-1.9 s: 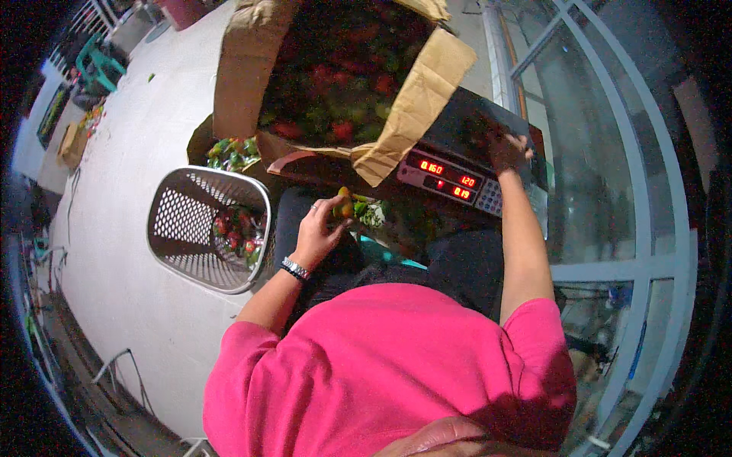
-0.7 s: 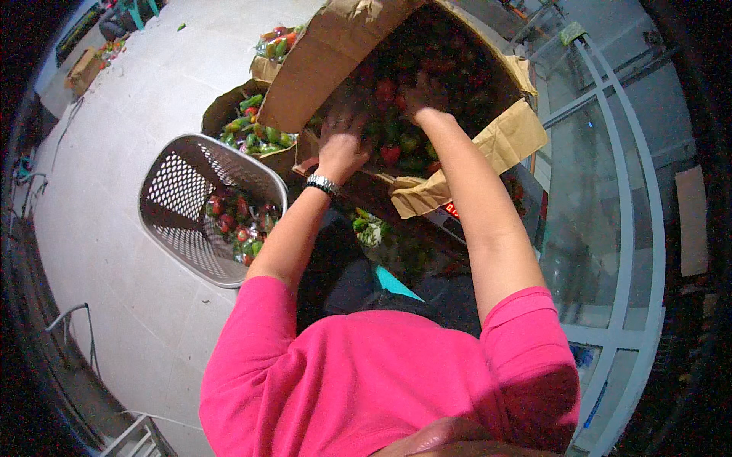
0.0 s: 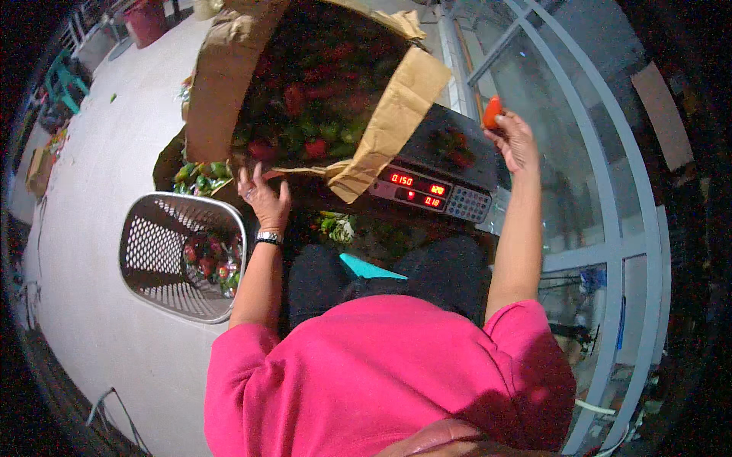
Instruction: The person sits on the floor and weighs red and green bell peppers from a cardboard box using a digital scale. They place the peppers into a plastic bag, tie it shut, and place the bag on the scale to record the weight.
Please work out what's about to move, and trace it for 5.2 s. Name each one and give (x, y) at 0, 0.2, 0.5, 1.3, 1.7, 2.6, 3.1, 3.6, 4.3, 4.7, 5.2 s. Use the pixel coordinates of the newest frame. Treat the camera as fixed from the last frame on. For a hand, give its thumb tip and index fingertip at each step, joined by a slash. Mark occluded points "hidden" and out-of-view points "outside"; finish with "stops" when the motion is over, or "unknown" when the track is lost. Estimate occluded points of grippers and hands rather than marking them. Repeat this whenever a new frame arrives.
clear plastic bag: hidden hidden hidden hidden hidden hidden hidden hidden hidden (505, 209) (543, 188)
red pepper: (492, 112) (466, 141) (460, 150) (460, 156) stops
left hand: (282, 182)/(258, 163) (280, 184)/(256, 163) (277, 187)/(254, 165) (258, 187)/(224, 182) (257, 190)/(224, 181) (282, 207)/(269, 181) (485, 246)/(495, 235) (473, 249)/(473, 241) (466, 248)/(467, 240) (469, 247)/(473, 236) (469, 251)/(471, 243)
right hand: (499, 116)/(497, 114) (475, 140)/(472, 139) (470, 138)/(471, 136) (481, 237)/(487, 235) (488, 222)/(490, 222) (497, 205)/(501, 206) (516, 182)/(511, 187) (482, 227)/(488, 218) (485, 229)/(492, 213) (503, 209)/(503, 206) (580, 180)/(571, 179)

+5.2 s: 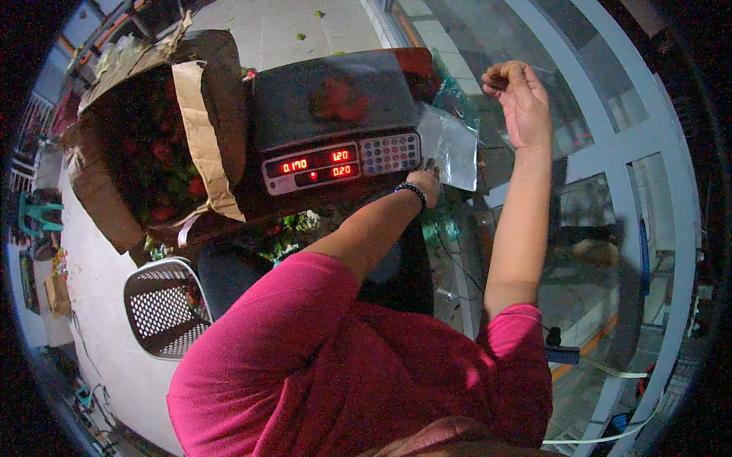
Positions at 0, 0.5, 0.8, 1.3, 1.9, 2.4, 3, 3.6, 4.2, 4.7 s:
clear plastic bag: (460, 101) (435, 88) (422, 84) (423, 84) (409, 37) (268, 250) (224, 257) (258, 253) (325, 230) (392, 212)
left hand: (428, 199)/(430, 187) (427, 204)/(433, 173) (417, 202)/(428, 175) (416, 226)/(431, 192) (345, 218)/(330, 156) (216, 233)/(225, 227) (167, 254)/(176, 244) (186, 259)/(191, 243) (237, 242)/(253, 223) (332, 208)/(339, 211)
right hand: (513, 67)/(499, 71) (435, 124)/(465, 86) (429, 87)/(436, 79) (421, 105)/(424, 93) (417, 42)/(407, 33) (354, 191)/(340, 176) (302, 238)/(290, 221) (341, 184)/(339, 188) (413, 164)/(406, 174) (490, 172)/(478, 179)

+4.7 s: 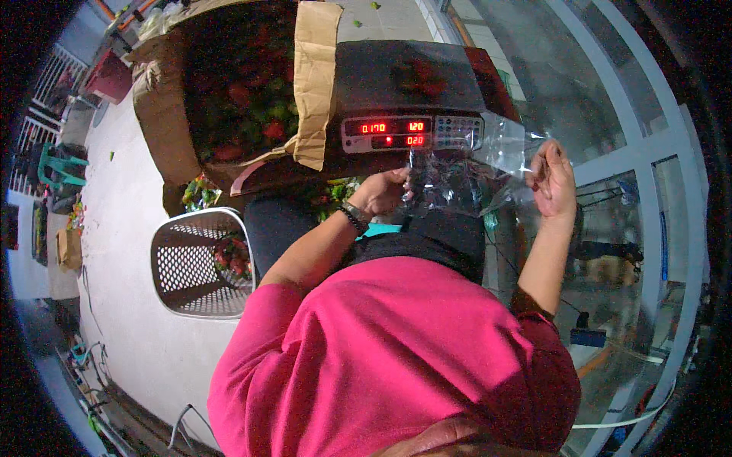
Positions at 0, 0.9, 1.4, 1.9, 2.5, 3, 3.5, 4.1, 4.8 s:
clear plastic bag: (469, 175) (401, 175) (404, 195) (400, 197) (401, 189) (405, 180) (387, 167) (383, 173) (392, 132)
bunch of red and green peppers: (420, 78) (420, 78) (420, 78) (420, 78) (420, 78) (420, 78) (420, 78) (412, 75) (431, 67)
left hand: (405, 171)/(411, 174) (358, 165)/(371, 165) (400, 177)/(392, 162) (382, 187)/(381, 184) (380, 192)/(381, 164) (398, 188)/(405, 178) (361, 173)/(364, 154) (359, 181)/(355, 156) (377, 143)/(363, 143)
right hand: (556, 147)/(545, 152) (449, 158)/(445, 162) (414, 169)/(417, 159) (427, 200)/(413, 157) (425, 178)/(424, 143) (422, 180)/(414, 150) (418, 133)/(419, 96) (394, 89)/(411, 59) (417, 82)/(434, 60)

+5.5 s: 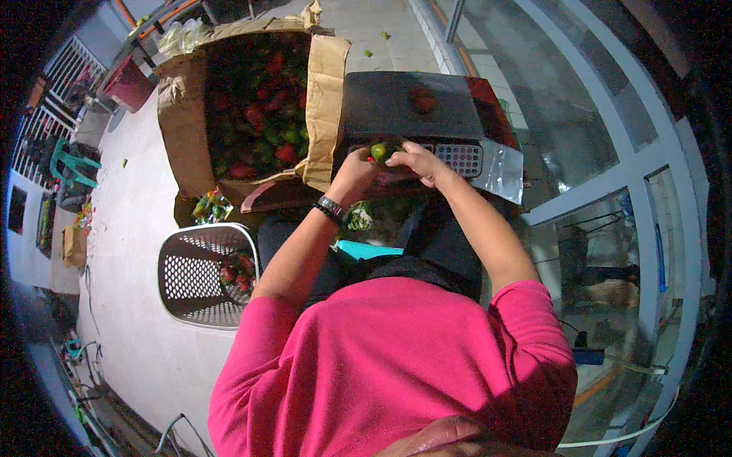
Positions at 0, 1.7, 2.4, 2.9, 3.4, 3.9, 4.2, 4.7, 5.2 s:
clear plastic bag: (387, 169) (403, 108) (409, 89) (394, 79) (412, 99) (405, 100) (395, 96) (396, 98) (407, 142)
bunch of red and green peppers: (383, 153) (403, 117) (410, 97) (392, 86) (413, 106) (405, 108) (395, 104) (396, 113) (406, 169)
left hand: (380, 166)/(382, 154) (423, 78)/(439, 62) (385, 52)/(401, 35) (394, 46)/(407, 32) (414, 69)/(422, 54) (409, 79)/(411, 55) (405, 78)/(409, 57) (392, 58)/(392, 46) (374, 92)/(380, 81)
right hand: (391, 161)/(389, 152) (405, 110)/(401, 87) (445, 44)/(433, 37) (440, 110)/(444, 106) (415, 84)/(409, 74) (401, 85)/(400, 82) (382, 89)/(387, 87) (445, 82)/(443, 76) (454, 76)/(441, 67)

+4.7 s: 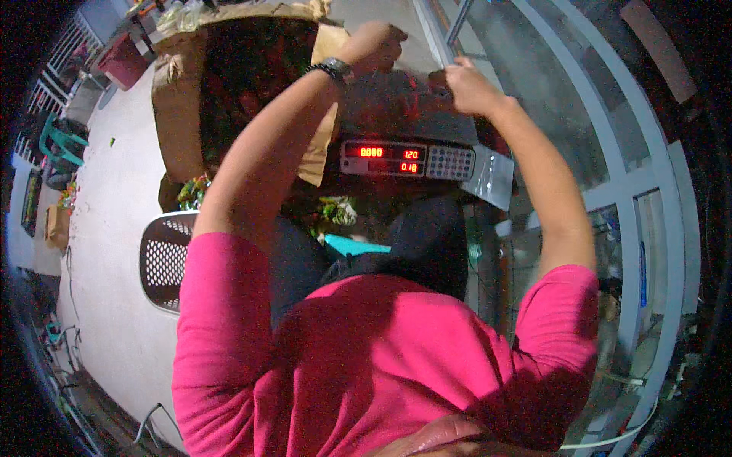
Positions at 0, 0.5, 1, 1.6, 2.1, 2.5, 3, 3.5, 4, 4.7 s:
clear plastic bag: (395, 97) (407, 142) (407, 241) (409, 258) (399, 240) (380, 196) (338, 210) (363, 193) (373, 191) (322, 274)
bunch of red and green peppers: (395, 112) (404, 166) (404, 267) (397, 258) (388, 242) (307, 260) (340, 230) (367, 224) (354, 216) (374, 243)
left hand: (396, 57)/(397, 45) (380, 90)/(387, 79) (356, 264)/(366, 241) (355, 287)/(356, 270) (364, 266)/(353, 258) (361, 242)/(352, 232) (290, 202)/(270, 125) (296, 113)/(295, 42) (395, 144)/(388, 132) (351, 316)/(376, 275)
right hand: (445, 86)/(443, 80) (461, 82)/(449, 72) (460, 225)/(453, 218) (445, 309)/(460, 272) (431, 193)/(427, 175) (399, 241)/(383, 169) (362, 188)/(364, 187) (393, 178)/(396, 177) (374, 186)/(376, 164) (325, 292)/(320, 285)

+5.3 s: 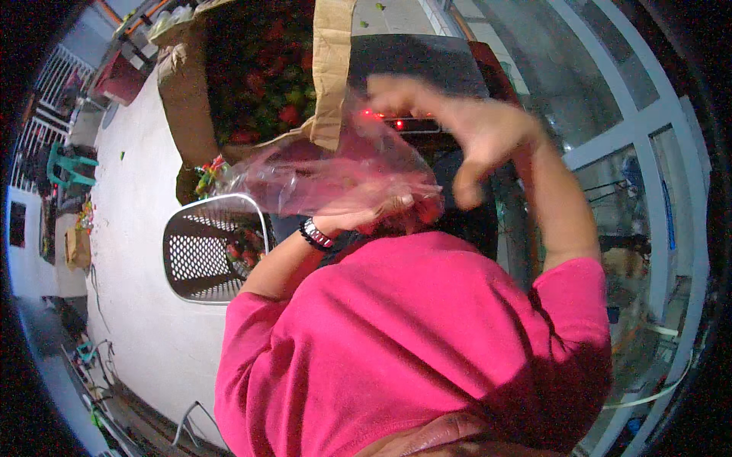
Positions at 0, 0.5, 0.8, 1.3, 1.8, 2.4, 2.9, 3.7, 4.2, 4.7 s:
clear plastic bag: (349, 177) (341, 271) (327, 232) (337, 138) (364, 178) (363, 136) (375, 149) (363, 123) (369, 140) (372, 128)
bunch of red and green peppers: (412, 208) (393, 186) (382, 174) (363, 153) (400, 168) (405, 135) (400, 169) (400, 123) (390, 151) (390, 126)
left hand: (411, 206)/(429, 192) (401, 241)/(416, 226) (368, 221)/(380, 210) (325, 110)/(343, 109) (376, 137)/(375, 139) (371, 137)/(370, 132) (368, 141)/(372, 132) (361, 125)/(364, 127) (353, 118)/(367, 134) (359, 119)/(360, 122)
right hand: (438, 213)/(364, 124) (361, 250)/(353, 237) (322, 247)/(311, 233) (384, 203)/(377, 149) (403, 157)/(386, 161) (408, 146)/(388, 138) (405, 167)/(393, 132) (413, 131)/(389, 117) (405, 180)/(389, 133) (410, 140)/(397, 126)

